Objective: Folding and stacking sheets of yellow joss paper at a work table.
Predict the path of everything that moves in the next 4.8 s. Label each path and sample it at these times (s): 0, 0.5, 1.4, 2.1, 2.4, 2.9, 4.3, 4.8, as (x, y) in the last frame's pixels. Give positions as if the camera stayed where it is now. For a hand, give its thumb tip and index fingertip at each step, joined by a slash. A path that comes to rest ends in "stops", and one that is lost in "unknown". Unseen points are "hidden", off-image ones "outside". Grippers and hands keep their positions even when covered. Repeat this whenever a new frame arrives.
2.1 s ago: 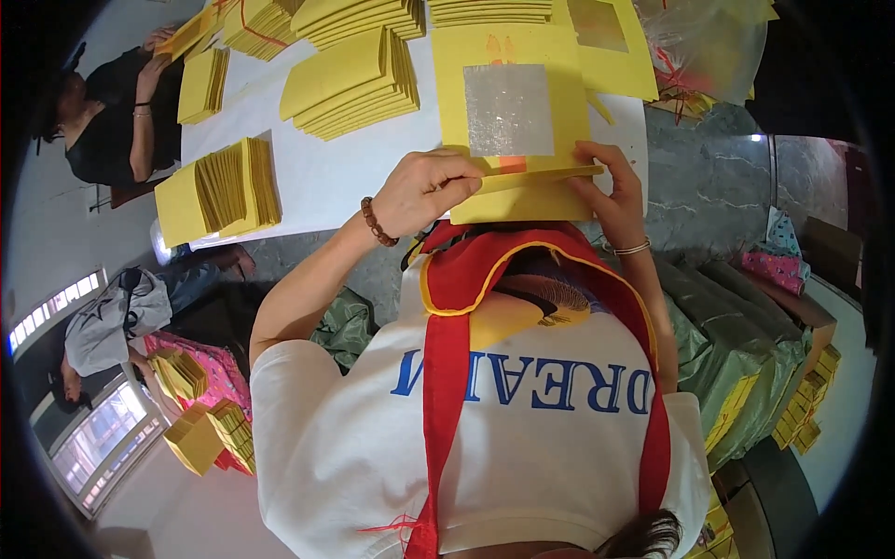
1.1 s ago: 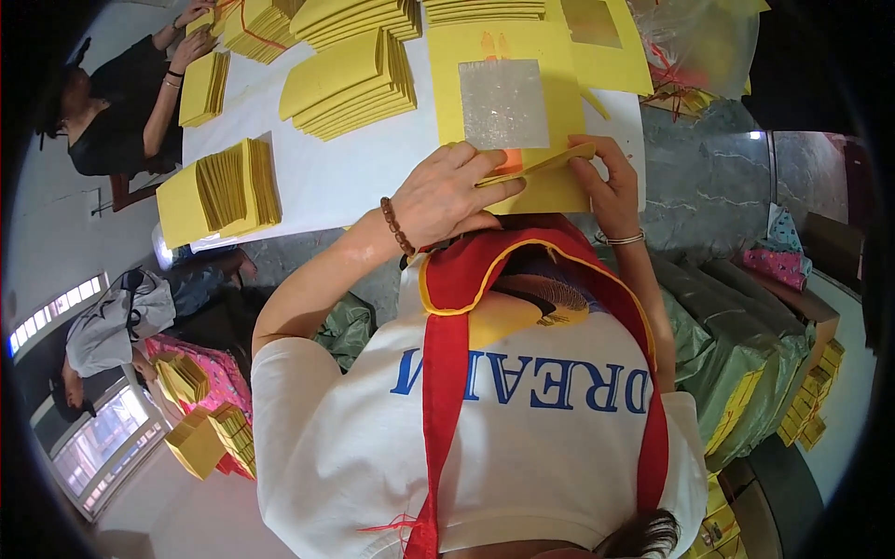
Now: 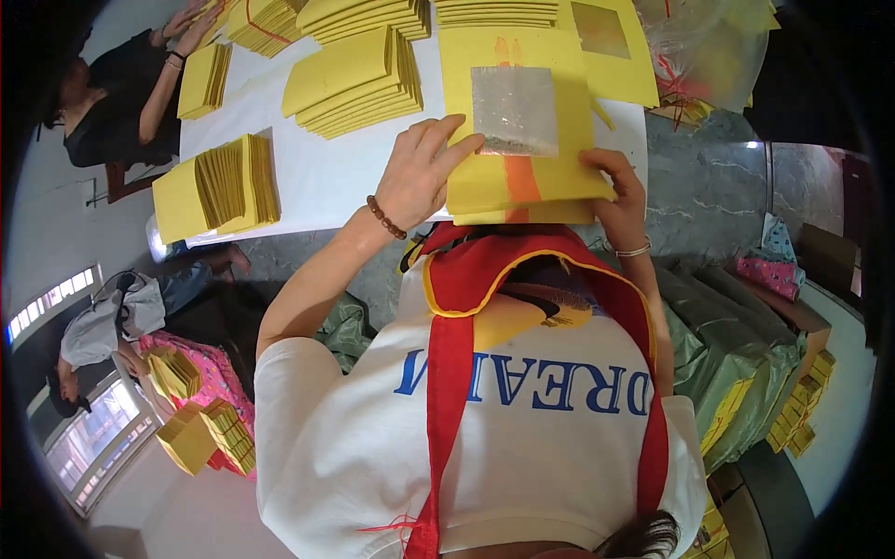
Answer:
bunch of yellow joss paper sheets: (515, 117) (517, 119) (516, 149) (522, 145) (522, 106) (513, 107) stops
left hand: (458, 170)/(478, 136) (472, 171)/(480, 130) (460, 188)/(471, 162) (465, 161)/(456, 159) (459, 116)/(446, 139) (459, 110)/(439, 136) (535, 140)/(545, 99) (528, 137)/(540, 90)
right hand: (578, 187)/(582, 156) (572, 174)/(567, 144) (576, 202)/(575, 180) (569, 186)/(570, 168) (569, 143)/(577, 116) (561, 131)/(572, 101) (560, 131)/(566, 111) (558, 138)/(560, 113)

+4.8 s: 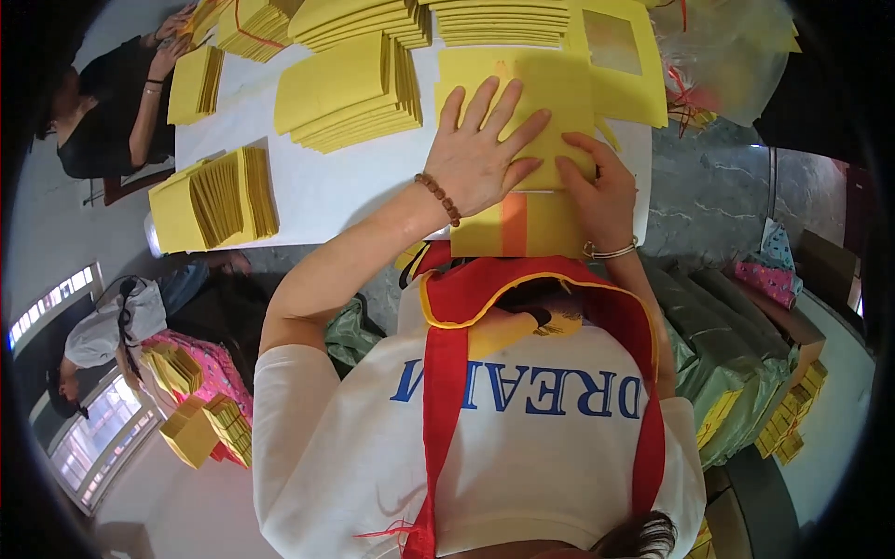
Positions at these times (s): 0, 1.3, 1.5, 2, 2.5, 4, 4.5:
bunch of yellow joss paper sheets: (515, 136) (514, 139) (512, 140) (450, 118) (319, 84) stops
left hand: (529, 162)/(544, 114) (533, 195)/(544, 129) (530, 189)/(541, 132) (417, 135)/(461, 91) (319, 108)/(332, 71) (483, 254)/(507, 208) (483, 246)/(497, 206)
right hand: (561, 165)/(564, 138) (541, 203)/(546, 146) (561, 189)/(565, 135) (595, 174)/(616, 128) (557, 190)/(554, 161) (555, 192)/(552, 164) (571, 201)/(559, 165)

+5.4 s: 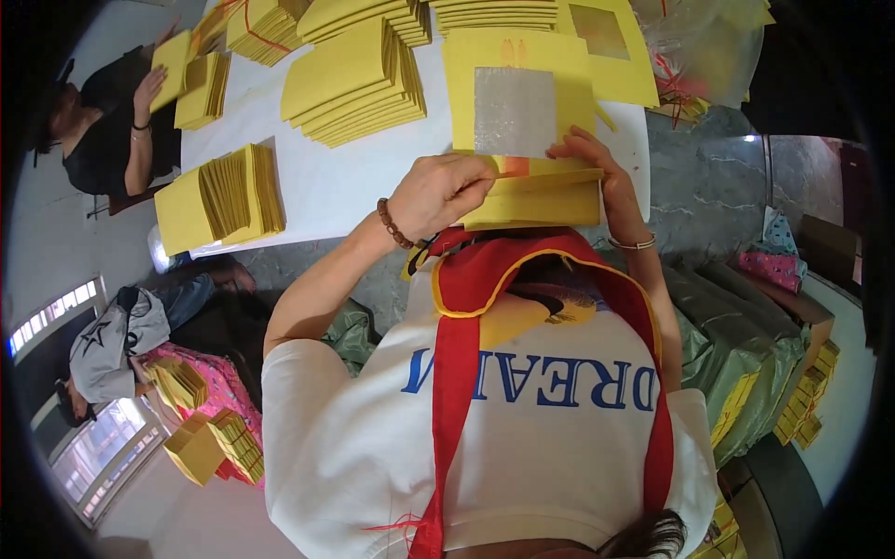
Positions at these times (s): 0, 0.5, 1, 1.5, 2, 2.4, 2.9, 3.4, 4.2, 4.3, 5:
left hand: (486, 184)/(485, 180) (482, 184)/(482, 181) (481, 185)/(484, 180) (499, 208)/(501, 186) (494, 213)/(529, 193) (492, 228)/(524, 190) (493, 208)/(516, 186) (498, 210)/(511, 184) (502, 195)/(499, 188) stops
right hand: (604, 176)/(561, 143) (565, 193)/(556, 146) (562, 188)/(555, 146) (564, 190)/(554, 148) (574, 182)/(560, 141) (568, 182)/(561, 139) (574, 177)/(561, 140) (569, 175)/(554, 145) (625, 187)/(610, 154) (628, 191)/(611, 159) (593, 206)/(596, 182)

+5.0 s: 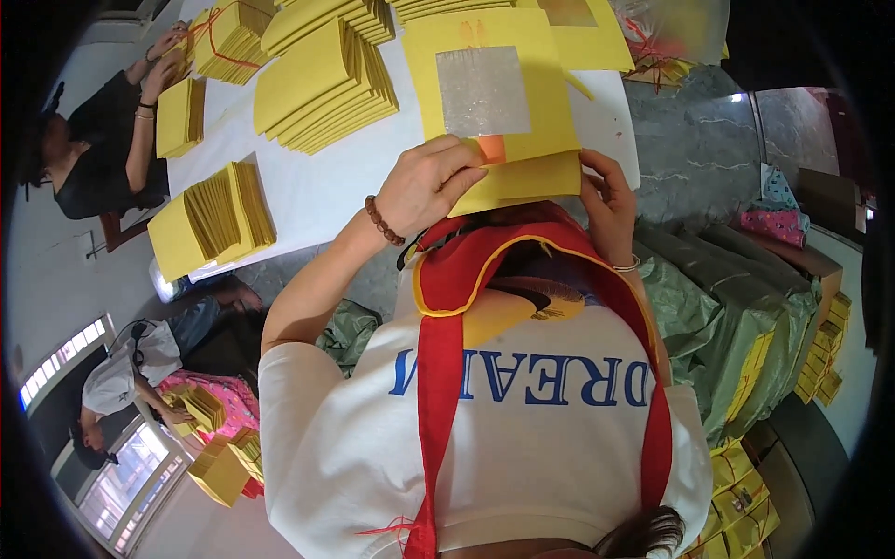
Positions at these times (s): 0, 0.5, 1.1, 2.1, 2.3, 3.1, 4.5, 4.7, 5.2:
left hand: (478, 173)/(474, 167) (477, 179)/(492, 163) (474, 165)/(473, 157) (469, 162)/(475, 157) (470, 166)/(475, 160) (476, 171)/(485, 160) (482, 194)/(482, 157) (473, 204)/(467, 145) (470, 148)/(466, 114)
right hand: (579, 177)/(578, 152) (574, 180)/(578, 145) (587, 133)/(594, 99) (564, 171)/(567, 142) (564, 171)/(566, 141) (572, 165)/(568, 138) (537, 139)/(539, 99) (543, 130)/(545, 119) (556, 121)/(556, 106)

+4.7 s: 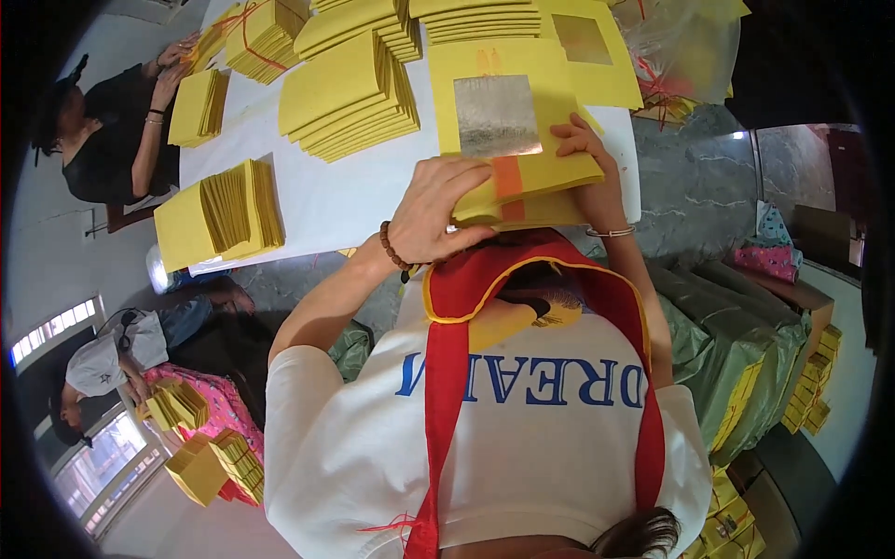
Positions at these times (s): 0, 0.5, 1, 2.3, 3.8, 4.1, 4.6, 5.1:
bunch of yellow joss paper sheets: (499, 117) (509, 117) (510, 121) (519, 123) (515, 129) stops
left hand: (487, 225)/(488, 168) (487, 172)/(487, 139) (482, 161)/(485, 137) (478, 141)/(465, 138) (465, 139)/(475, 108) (477, 151)/(528, 135) (478, 160)/(525, 142) (476, 154)/(506, 134)
right hand: (556, 161)/(559, 150) (569, 153)/(570, 139) (571, 160)/(571, 143) (573, 155)/(588, 113) (560, 152)/(560, 143) (560, 153)/(559, 144) (530, 187)/(533, 142) (528, 211)/(519, 167)

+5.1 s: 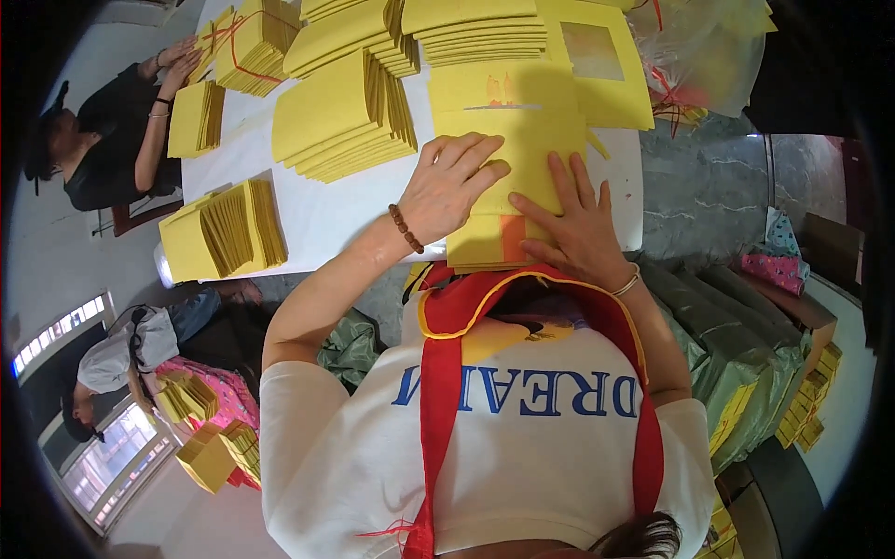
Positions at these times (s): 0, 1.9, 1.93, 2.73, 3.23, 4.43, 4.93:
bunch of yellow joss paper sheets: (510, 161) (510, 161) (511, 161) (511, 159) (514, 158) (335, 108) (337, 106)
left hand: (473, 184)/(504, 165) (519, 217)/(539, 168) (519, 217)/(538, 167) (519, 213)/(538, 163) (500, 197)/(528, 158) (338, 145)/(338, 113) (347, 141)/(338, 108)
right hand: (524, 245)/(516, 199) (525, 238)/(519, 194) (525, 238)/(519, 194) (526, 233)/(527, 180) (533, 232)/(602, 173) (534, 234)/(548, 185) (535, 227)/(548, 179)

